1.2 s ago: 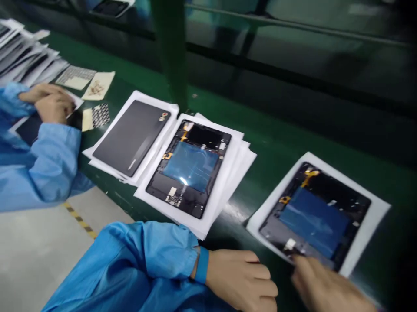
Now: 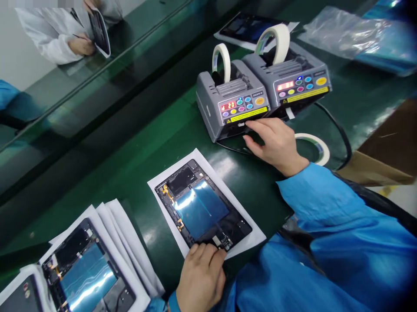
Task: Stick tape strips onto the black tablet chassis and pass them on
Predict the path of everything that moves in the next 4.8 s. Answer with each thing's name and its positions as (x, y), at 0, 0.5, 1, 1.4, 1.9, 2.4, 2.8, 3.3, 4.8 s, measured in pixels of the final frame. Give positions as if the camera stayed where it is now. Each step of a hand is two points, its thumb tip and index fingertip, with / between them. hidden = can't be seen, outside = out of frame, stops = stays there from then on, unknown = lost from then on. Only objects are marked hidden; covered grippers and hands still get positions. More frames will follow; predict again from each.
short white tape strip: (241, 125) (241, 127) (222, 159) (197, 183) (202, 180) (207, 171) (211, 177) (209, 178) (206, 187)
left hand: (217, 264)/(228, 255) (218, 262)/(228, 255) (222, 266)/(228, 257) (224, 260)/(225, 258) (222, 253)/(224, 254) (212, 224)/(210, 223) (202, 181)/(197, 184) (204, 182)/(204, 184) (201, 179)/(203, 181)
right hand: (247, 137)/(243, 125) (243, 135)/(242, 127) (226, 161)/(225, 163) (201, 183)/(199, 184) (209, 183)/(203, 182) (209, 172)/(206, 171) (216, 178)/(211, 175) (214, 177)/(212, 176) (212, 186)/(205, 176)

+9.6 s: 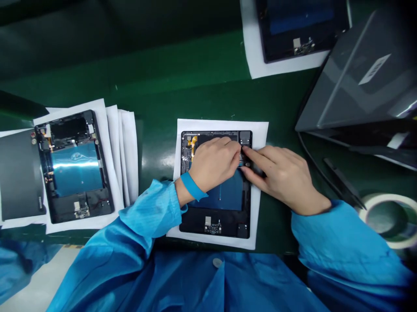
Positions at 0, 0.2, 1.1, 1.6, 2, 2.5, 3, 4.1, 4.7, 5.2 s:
short white tape strip: (239, 167) (241, 167) (247, 147) (246, 146) (245, 146) (245, 150) (246, 141) (243, 150) stops
longer white tape strip: hidden hidden hidden hidden hidden hidden outside (304, 187) (188, 135) (190, 138)
left hand: (239, 151)/(234, 157) (239, 151)/(235, 157) (240, 151)/(236, 157) (240, 151)/(236, 157) (240, 152)/(235, 158) (239, 155)/(236, 159) (238, 147)/(237, 151) (201, 205)/(203, 193) (190, 210)/(193, 199) (189, 208)/(193, 199)
right hand: (244, 167)/(245, 150) (242, 166)/(244, 150) (254, 149)/(251, 142) (253, 149)/(250, 144) (250, 151)/(249, 145) (247, 158)/(244, 154) (237, 178)/(248, 149) (303, 194)/(303, 187) (196, 139)/(196, 134) (197, 143)/(197, 141)

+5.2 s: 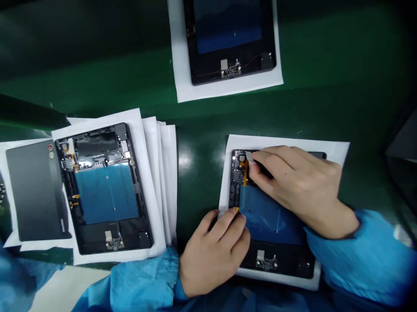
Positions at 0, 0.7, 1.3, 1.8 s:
longer white tape strip: (250, 158) (247, 157) (247, 166) (253, 164)
left hand: (245, 243)/(246, 230) (242, 245)/(246, 233) (245, 253)/(247, 236) (249, 256)/(252, 234)
right hand: (256, 163)/(253, 159) (251, 165)/(249, 158) (247, 187)/(245, 164) (251, 84)/(257, 85)

